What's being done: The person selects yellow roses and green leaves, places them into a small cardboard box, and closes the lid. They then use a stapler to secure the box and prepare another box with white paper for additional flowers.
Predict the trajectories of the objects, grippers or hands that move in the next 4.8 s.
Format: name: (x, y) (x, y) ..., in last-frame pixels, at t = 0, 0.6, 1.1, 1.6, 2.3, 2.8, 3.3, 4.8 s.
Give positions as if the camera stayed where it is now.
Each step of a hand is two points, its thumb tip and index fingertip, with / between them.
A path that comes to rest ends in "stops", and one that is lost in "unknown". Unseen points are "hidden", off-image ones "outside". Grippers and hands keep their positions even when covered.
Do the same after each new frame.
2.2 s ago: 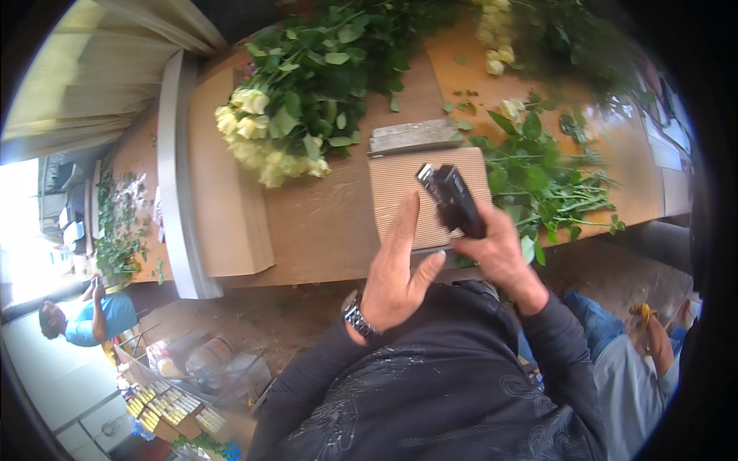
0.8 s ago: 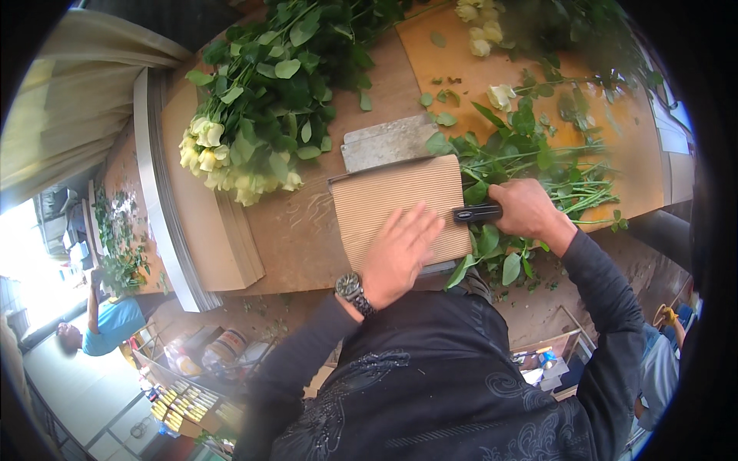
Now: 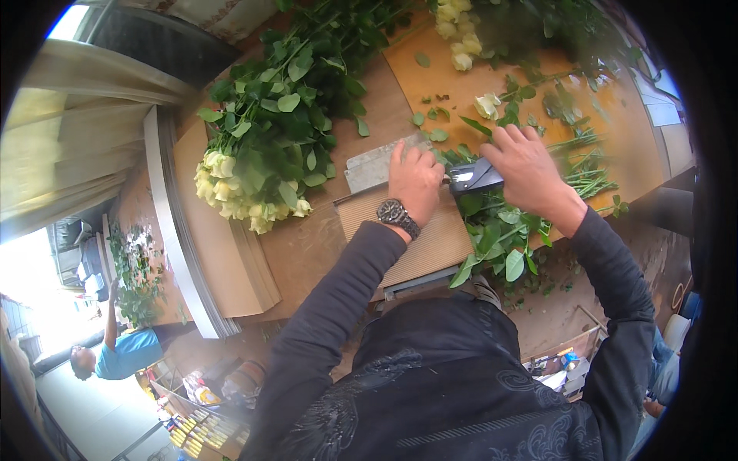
black plier stapler: (476, 175) (452, 179) (455, 173) (496, 249) (476, 254) (469, 249) (457, 214) hidden
rose bunch wrapped in corrugated cardboard: (424, 230) (424, 230) (424, 230) (424, 230) (424, 230) (424, 230) (424, 230) (412, 221)
left hand: (436, 177)/(437, 176) (435, 174)/(438, 172) (459, 256)/(461, 238) (462, 259)/(464, 250) (462, 247)/(463, 238) (476, 254)/(466, 242) (459, 264)/(449, 233) (341, 258)/(331, 246)
right hand: (509, 172)/(494, 156) (471, 164)/(469, 153) (476, 157)/(469, 145) (526, 247)/(517, 230) (497, 254)/(494, 234) (480, 240)/(482, 228) (524, 235)/(525, 200) (484, 211)/(474, 202)

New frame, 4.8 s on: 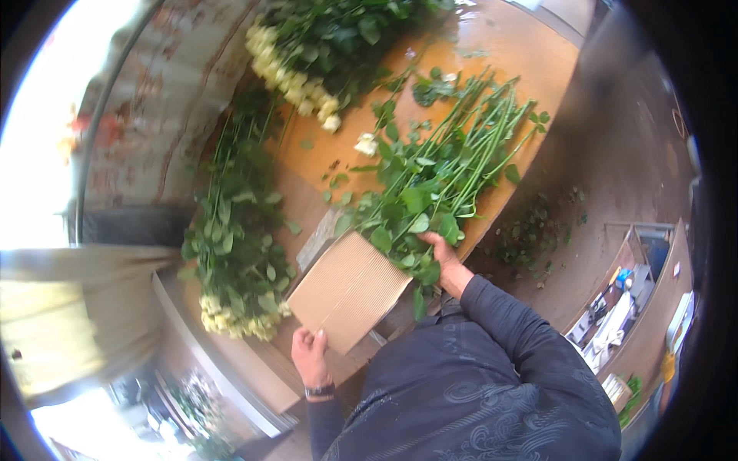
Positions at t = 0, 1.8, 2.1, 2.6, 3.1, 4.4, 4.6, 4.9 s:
rose bunch wrapped in corrugated cardboard: (363, 277) (608, 420) (628, 421) (611, 388) (616, 419) hidden hidden hidden
brown cardboard sheet: (236, 352) hidden hidden hidden hidden (244, 346) (233, 346) (177, 410)
left hand: (321, 333)/(311, 328) (565, 438)/(579, 428) (613, 428)/(612, 425) (581, 382)/(580, 377) (475, 329)/(478, 319) (303, 396)/(288, 388) (259, 398)/(258, 398) (194, 452)/(193, 449)
right hand: (418, 231)/(409, 228) (616, 451)/(624, 439) (627, 445)/(633, 434) (611, 424)/(611, 422) unknown

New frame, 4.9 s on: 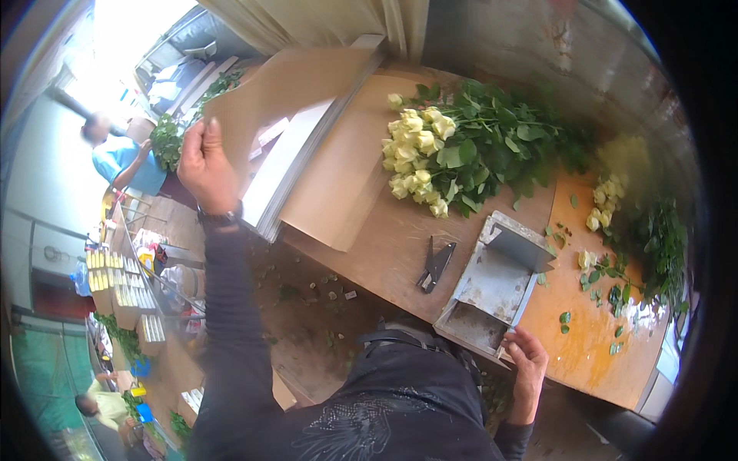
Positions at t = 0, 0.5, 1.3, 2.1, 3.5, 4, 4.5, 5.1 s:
brown cardboard sheet: (283, 90) (564, 224) (533, 261) (514, 266) (511, 256) stops
long white paper strip: (302, 138) (302, 138) (302, 138) (302, 138) (302, 135) (447, 91) (679, 210) (659, 248)
left hand: (221, 128)/(220, 125) (496, 382)/(505, 376) (468, 308)/(480, 275) (456, 310)/(470, 286) (274, 215)/(301, 218) (439, 319)/(435, 252) (577, 325)/(602, 236) (557, 249)/(549, 236)
right hand: (511, 345)/(516, 327) (574, 276)/(576, 257) (549, 275)/(561, 253) (556, 270)/(568, 254) (596, 313)/(607, 298) (620, 264)/(629, 234) (625, 264)/(640, 224) (657, 285)/(668, 257)

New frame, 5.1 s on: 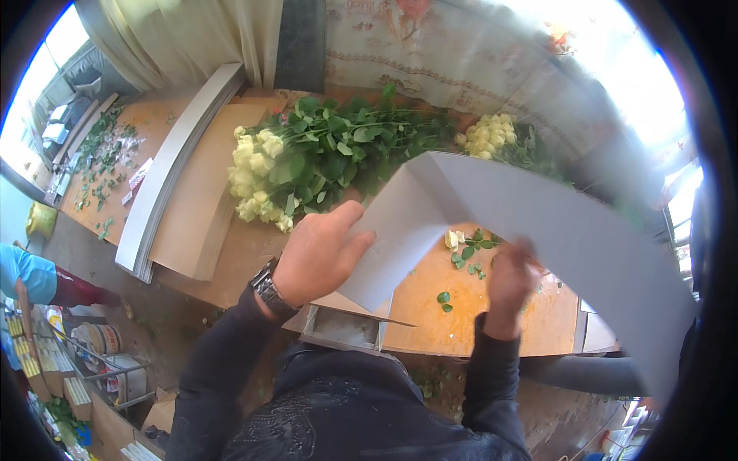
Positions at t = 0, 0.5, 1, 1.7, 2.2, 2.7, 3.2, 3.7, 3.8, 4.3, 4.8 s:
brown cardboard sheet: (352, 304) (352, 304) (352, 304) (352, 304) (352, 304) (374, 287) (372, 274) stops
long white paper strip: (519, 207) (456, 252) (423, 247) (439, 205) (383, 194) (376, 206) (378, 205) (380, 206) (380, 205) (375, 199) (368, 190)
left hand: (369, 237)/(360, 227) (350, 282)/(339, 283) (341, 296)/(332, 301) (342, 304)/(349, 303) (341, 313)/(347, 309) (338, 326)/(350, 320) (324, 303)/(312, 293) (328, 314)/(318, 305) (327, 314)/(318, 304) (328, 313)/(319, 303) (336, 311)/(328, 301)
right hand: (517, 243)/(527, 212) (490, 266)/(474, 249) (393, 254)/(385, 243) (413, 195)/(408, 195) (420, 217)/(420, 203) (357, 339)/(358, 323) (355, 293)/(368, 276) (355, 298)/(364, 276) (354, 298)/(364, 276) (351, 299)/(359, 274) (356, 312)/(347, 267)

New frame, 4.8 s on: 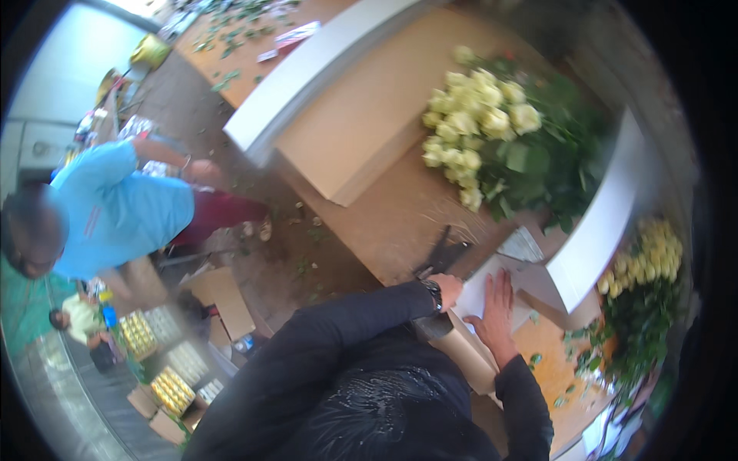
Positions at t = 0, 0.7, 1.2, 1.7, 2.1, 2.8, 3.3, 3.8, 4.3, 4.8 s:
black plier stapler: (443, 256) (440, 259) (452, 233) (485, 235) (484, 238) (479, 236) (430, 226) (439, 235) stops
brown cardboard sheet: (517, 311) (517, 311) (517, 311) (517, 311) (517, 311) (521, 322) (520, 335) (532, 351) (526, 333) (529, 335)
left hand: (451, 305)/(451, 289) (435, 253)/(456, 255) (430, 252)/(433, 233) (455, 241)/(474, 216) (454, 235)/(480, 218) (448, 228)/(472, 215) (412, 238)/(429, 203) (451, 355)/(473, 344) (443, 339)/(464, 339) (445, 343)/(466, 341)
right hand: (468, 321)/(493, 276) (461, 320)/(485, 276) (459, 321)/(483, 277) (459, 322)/(484, 278) (459, 323)/(483, 279) (450, 341)/(461, 307) (447, 342)/(450, 323) (554, 328)/(559, 322) (570, 308)/(587, 294) (513, 326)/(524, 306)

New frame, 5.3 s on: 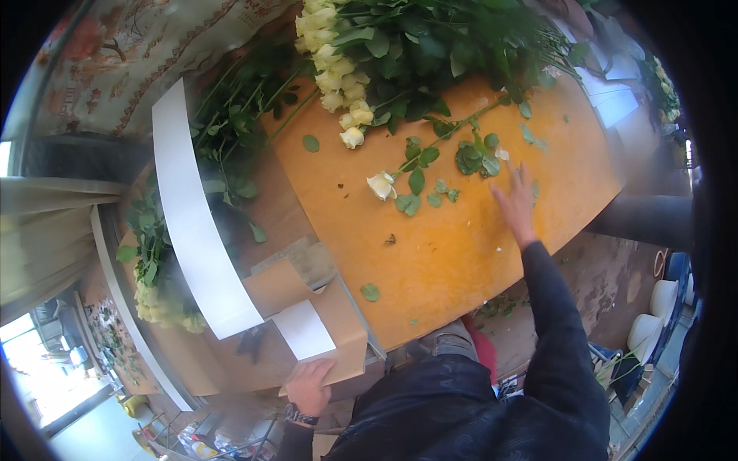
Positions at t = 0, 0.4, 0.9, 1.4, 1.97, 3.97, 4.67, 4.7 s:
brown cardboard sheet: (334, 317) (335, 315) (333, 317) (334, 317) (336, 312) (376, 296) stops
clump of loose green leaves: (479, 157) (445, 196) (478, 339) hidden hidden hidden hidden hidden
left hand: (323, 382)/(334, 362) (321, 382)/(332, 362) (324, 381)/(334, 361) (321, 379)/(331, 360) (316, 379)/(327, 362) (344, 388)/(349, 370) stops
right hand: (492, 193)/(506, 168) (420, 213)/(426, 184) (449, 306)/(449, 287) (382, 311)/(371, 297) (529, 216)/(537, 201) (425, 103)/(416, 90) (418, 108)/(409, 101) (414, 110)/(404, 103)

